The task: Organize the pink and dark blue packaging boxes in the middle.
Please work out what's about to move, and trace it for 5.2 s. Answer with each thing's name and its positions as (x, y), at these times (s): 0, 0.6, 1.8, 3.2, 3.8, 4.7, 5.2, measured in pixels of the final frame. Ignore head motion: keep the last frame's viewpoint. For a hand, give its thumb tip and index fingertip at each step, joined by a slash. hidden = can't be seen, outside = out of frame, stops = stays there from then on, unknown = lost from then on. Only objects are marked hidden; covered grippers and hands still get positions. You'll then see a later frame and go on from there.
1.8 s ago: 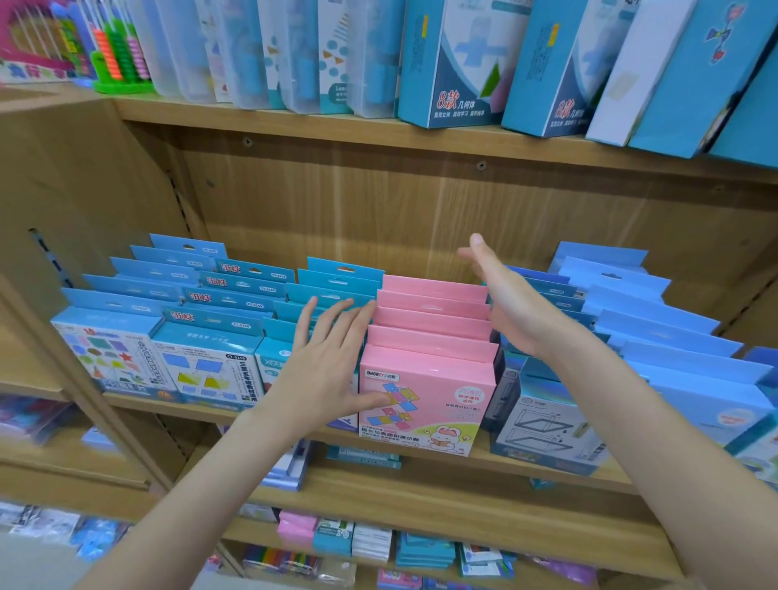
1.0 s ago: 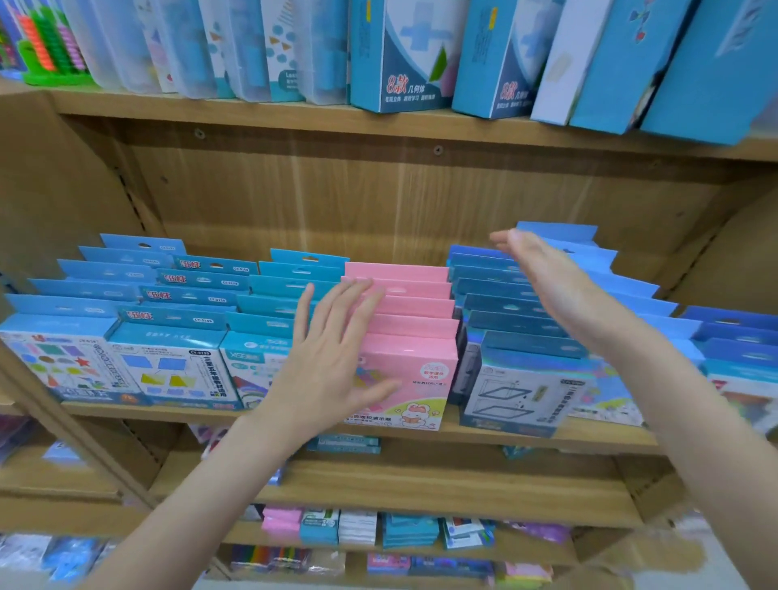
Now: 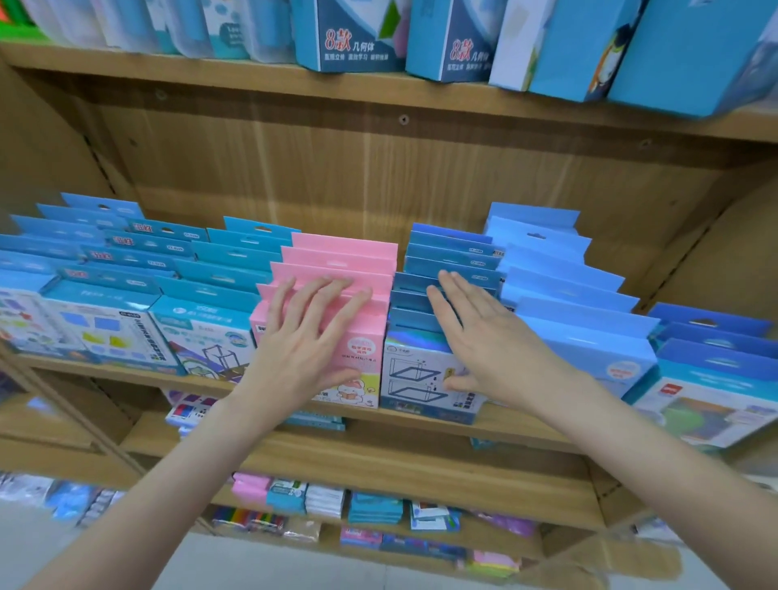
left hand: (358, 375)/(358, 284) (361, 378)/(352, 285) (412, 349)/(399, 289) (400, 256)/(385, 243) (410, 247)/(398, 237) (402, 234)/(392, 236) (490, 372)/(497, 281)
right hand: (433, 378)/(428, 274) (433, 381)/(423, 275) (436, 271)/(457, 243) (471, 229)/(453, 239) (459, 231)/(443, 238) (459, 224)/(447, 232) (548, 358)/(537, 293)

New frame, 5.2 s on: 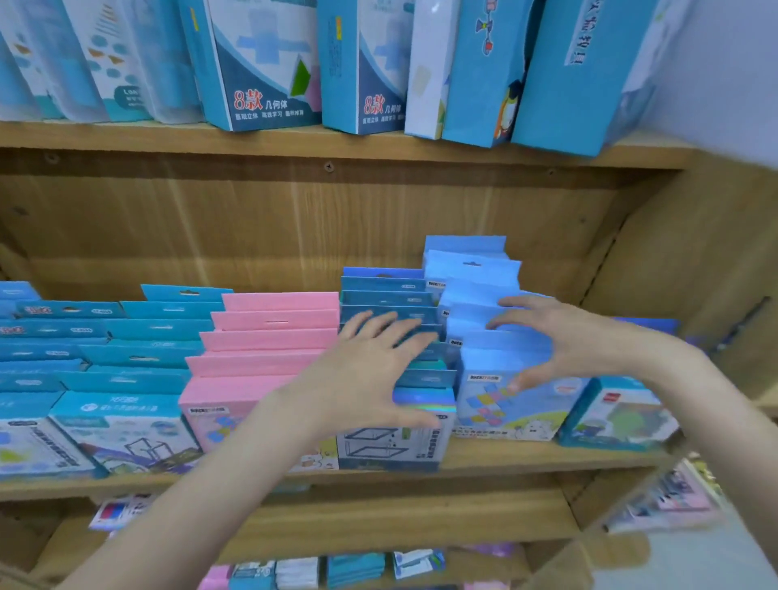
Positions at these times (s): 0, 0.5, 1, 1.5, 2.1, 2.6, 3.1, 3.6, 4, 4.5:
row of light blue boxes: (513, 377) (509, 393) (506, 398) (500, 404) (501, 400) (507, 386) (505, 397) (502, 398) (512, 396) (515, 391)
left hand: (446, 418)/(440, 320) (417, 418)/(438, 322) (419, 416)/(439, 319) (421, 419)/(438, 318) (475, 420)/(475, 316) (458, 426)/(456, 314) (451, 424)/(443, 315) (462, 422)/(440, 325) (458, 427)/(439, 327) (458, 430)/(438, 333)
right hand: (499, 390)/(479, 324) (500, 404)/(480, 332) (482, 412)/(472, 334) (483, 416)/(467, 339) (542, 445)/(525, 331) (538, 411)/(515, 311) (536, 425)/(509, 306) (527, 426)/(505, 312) (535, 423)/(524, 302) (506, 302)/(486, 299)

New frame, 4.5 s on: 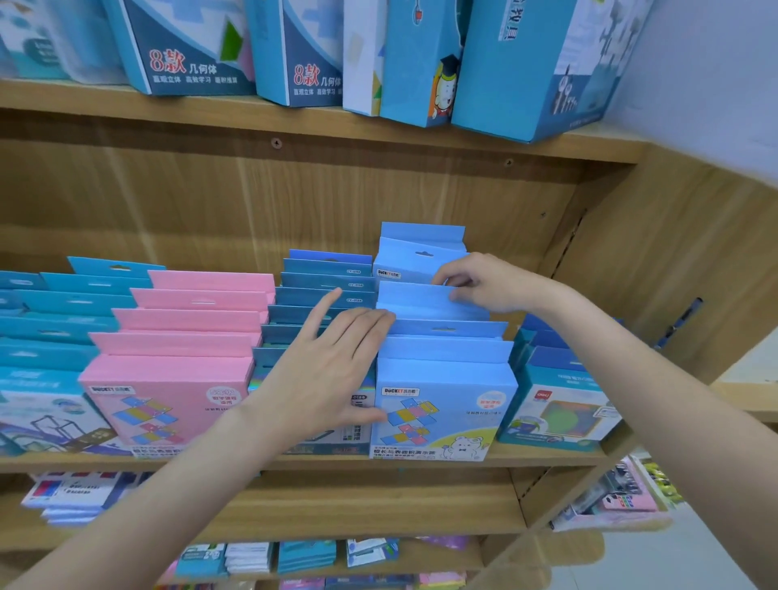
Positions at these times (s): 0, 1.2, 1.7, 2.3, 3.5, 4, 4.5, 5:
teal box with indigo hang tab: (331, 257) (331, 257) (331, 257) (346, 249) (557, 312) (567, 308) stops
row of teal boxes with indigo tabs: (562, 395) (562, 395) (562, 395) (562, 395) (562, 395) (577, 399) (581, 397) (587, 398)
light blue box: (417, 260) (424, 273) (434, 287) (428, 286) stops
left hand: (383, 421)/(372, 321) (383, 415)/(373, 318) (382, 414)/(370, 319) (386, 415)/(361, 307) (426, 404)/(405, 321) (440, 432)/(467, 337) (447, 428)/(469, 336) (446, 427)/(469, 333)
right hand: (451, 293)/(431, 289) (425, 300)/(412, 272) (418, 286)/(417, 289) (381, 231)/(368, 237) (545, 287)/(541, 275) (514, 390)/(520, 351) (503, 348)/(508, 345) (534, 410)/(545, 386)

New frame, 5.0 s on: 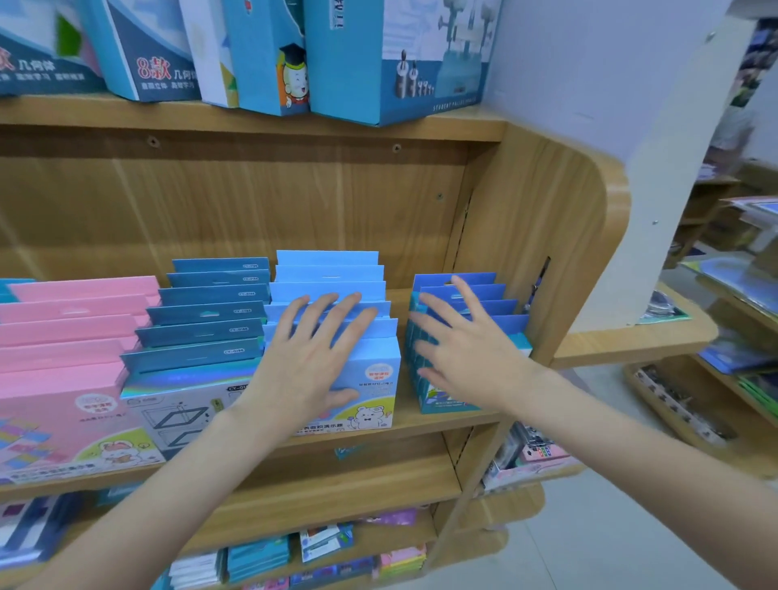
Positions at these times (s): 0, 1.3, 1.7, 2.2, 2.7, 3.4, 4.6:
teal box with indigo hang tab: (452, 281) (438, 287) (420, 291) (424, 285) stops
row of teal boxes with indigo tabs: (468, 359) (467, 360) (440, 366) (437, 366) (439, 366) (432, 370) (432, 370)
left hand: (346, 405)/(357, 312) (345, 408)/(338, 307) (341, 403)/(335, 306) (355, 404)/(371, 342) (349, 404)/(373, 343) (312, 392)/(316, 347) (257, 383)/(262, 361)
right hand: (429, 377)/(439, 354) (472, 376)/(419, 275) (434, 383)/(388, 279) (446, 313)/(451, 284) (443, 335)/(448, 297) (427, 333)/(456, 270) (363, 396)/(352, 339)

